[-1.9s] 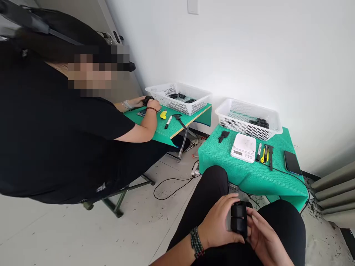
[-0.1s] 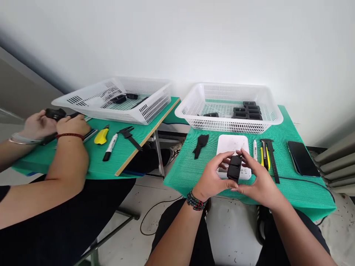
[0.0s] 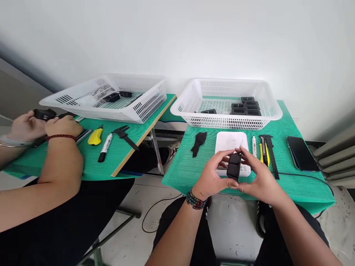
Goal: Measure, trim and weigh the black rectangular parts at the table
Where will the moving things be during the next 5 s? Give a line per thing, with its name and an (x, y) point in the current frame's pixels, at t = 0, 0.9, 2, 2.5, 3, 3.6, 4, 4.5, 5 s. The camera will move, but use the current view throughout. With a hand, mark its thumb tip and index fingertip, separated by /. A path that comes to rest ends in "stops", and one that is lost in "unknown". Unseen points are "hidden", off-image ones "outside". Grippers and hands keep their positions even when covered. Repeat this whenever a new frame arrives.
black rectangular plastic part: (234, 166) (238, 168) (242, 169) (252, 173) (264, 168) (261, 173) (255, 168) (247, 167) (254, 175)
left hand: (241, 186)/(237, 151) (238, 162)/(234, 152) (245, 165)/(238, 155) (254, 174)/(245, 164) (241, 178)/(240, 166) (265, 232)/(252, 193) (263, 224)/(250, 187) (246, 207)/(229, 177) (261, 231)/(242, 198)
right hand: (232, 183)/(238, 146) (238, 181)/(240, 147) (238, 184)/(243, 149) (261, 183)/(247, 158) (280, 164)/(260, 149) (272, 170)/(252, 158) (260, 163)/(240, 151) (256, 169)/(244, 144) (262, 165)/(243, 157)

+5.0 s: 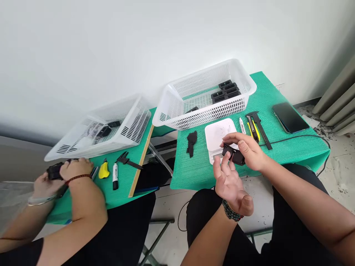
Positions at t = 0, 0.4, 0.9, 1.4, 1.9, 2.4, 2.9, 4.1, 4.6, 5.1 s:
black rectangular plastic part: (234, 154) (242, 143) (238, 147) (235, 146) (230, 147) (228, 146) (222, 144) (225, 149) (230, 142) (243, 132)
left hand: (250, 198)/(224, 177) (249, 195)/(229, 181) (246, 157)/(217, 147) (247, 155)/(208, 141) (242, 157)/(203, 139) (238, 156)/(209, 137) (231, 155)/(219, 135) (236, 153)/(222, 137) (226, 150)/(227, 145) (195, 141)/(188, 136)
right hand: (238, 143)/(224, 141) (253, 127)/(238, 129) (250, 138)/(228, 131) (247, 146)/(225, 132) (245, 132)/(226, 126) (232, 138)/(219, 145) (225, 154)/(219, 134) (228, 142)/(223, 139) (231, 138)/(233, 131) (246, 122)/(245, 125)

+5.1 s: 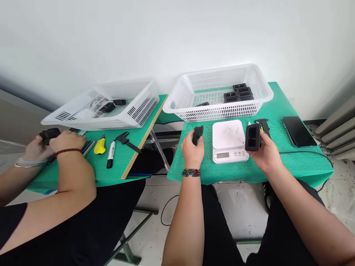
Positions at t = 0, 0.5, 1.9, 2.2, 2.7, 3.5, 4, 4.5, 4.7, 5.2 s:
black rectangular plastic part: (252, 137) (256, 145) (243, 149) (242, 153) (247, 153) (251, 148) (254, 142) (256, 141) (254, 143) (249, 151)
black cloth scrap: (197, 134) (209, 132) (229, 145) (229, 147) (235, 147) (226, 147) (234, 148) (243, 151) (240, 150) (232, 149)
left hand: (201, 137)/(195, 130) (205, 136)/(205, 139) (235, 147)/(229, 138) (231, 146)/(229, 137) (239, 148)/(233, 135) (225, 141)/(212, 133) (235, 144)/(222, 136) (245, 149)/(228, 137) (243, 147)/(230, 139) (232, 147)/(235, 147)
right hand: (258, 128)/(256, 130) (260, 131)/(255, 134) (244, 137)/(242, 138) (241, 138)/(238, 144) (249, 136)/(249, 142) (255, 131)/(254, 137) (261, 128)/(262, 133) (267, 129)/(263, 129) (263, 131)/(260, 134) (255, 139)/(255, 143)

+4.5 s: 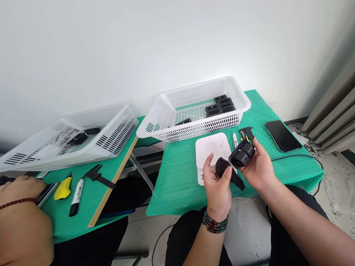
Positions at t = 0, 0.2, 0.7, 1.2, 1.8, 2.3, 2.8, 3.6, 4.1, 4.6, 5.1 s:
black rectangular plastic part: (242, 154) (240, 157) (234, 169) (237, 168) (225, 172) (230, 161) (229, 163) (229, 163) (227, 166) (231, 169) (234, 171)
black cloth scrap: (227, 171) (225, 169) (214, 171) (218, 171) (208, 167) (211, 176) (218, 171) (216, 166) (218, 167) (221, 171) (232, 185)
left hand: (229, 167)/(213, 154) (227, 165)/(215, 156) (215, 168)/(220, 165) (219, 166)/(224, 164) (210, 161)/(214, 160) (201, 164)/(206, 160) (217, 165)/(212, 158) (221, 163)/(219, 158) (218, 163)/(224, 168) (220, 164)/(229, 170) (226, 167)/(232, 176)
right hand: (252, 139)/(247, 141) (247, 142)/(244, 146) (239, 153)/(239, 157) (240, 152)/(241, 155) (226, 164)/(223, 159) (231, 152)/(228, 158) (230, 151)/(226, 158) (228, 154)/(227, 160) (226, 160)/(224, 166) (223, 167)/(223, 166) (231, 155)/(234, 163)

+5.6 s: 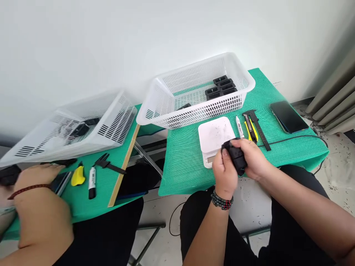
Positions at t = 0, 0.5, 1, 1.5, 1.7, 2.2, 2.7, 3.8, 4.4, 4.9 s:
black rectangular plastic part: (236, 156) (234, 155) (239, 146) (232, 153) (229, 156) (241, 152) (238, 161) (258, 132) (244, 140) (238, 144)
black cloth scrap: (226, 148) (224, 149) (225, 153) (216, 158) (220, 156) (239, 162) (231, 158) (243, 169) (182, 147) (182, 147)
left hand: (227, 149)/(234, 155) (224, 149)/(230, 158) (225, 149)/(230, 160) (217, 148)/(213, 164) (224, 150)/(221, 164) (234, 154)/(240, 158) (226, 154)/(233, 156) (245, 159)/(241, 171) (202, 144)/(182, 133) (238, 153)/(236, 146)
right hand: (232, 141)/(233, 144) (230, 143)/(230, 146) (244, 133)/(240, 140) (227, 153)/(225, 141) (219, 156)/(228, 160) (240, 135)/(248, 147) (229, 141)/(244, 154) (260, 111)/(262, 122) (247, 117)/(254, 135) (242, 124)/(243, 141)

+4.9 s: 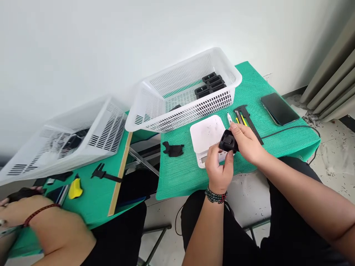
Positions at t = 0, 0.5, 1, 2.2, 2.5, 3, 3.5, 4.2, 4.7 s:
black rectangular plastic part: (229, 142) (211, 150) (210, 152) (203, 159) (204, 159) (203, 158) (206, 157) (211, 155) (210, 156)
dark sandpaper sheet: hidden hidden hidden hidden hidden (266, 108) (278, 108) stops
left hand: (230, 151)/(228, 144) (199, 148)/(206, 153) (198, 149)/(205, 155) (190, 156)/(198, 159) (190, 157)/(198, 160) (191, 155)/(197, 158) (194, 153)/(199, 157) (200, 152)/(205, 156) (199, 151)/(205, 158)
right hand: (229, 121)/(233, 139) (240, 121)/(240, 118) (232, 139)/(229, 135) (263, 112)/(279, 100) (266, 111)/(278, 102) (263, 120)/(273, 101) (243, 125)/(242, 112) (246, 124)/(250, 111) (234, 132)/(232, 121)

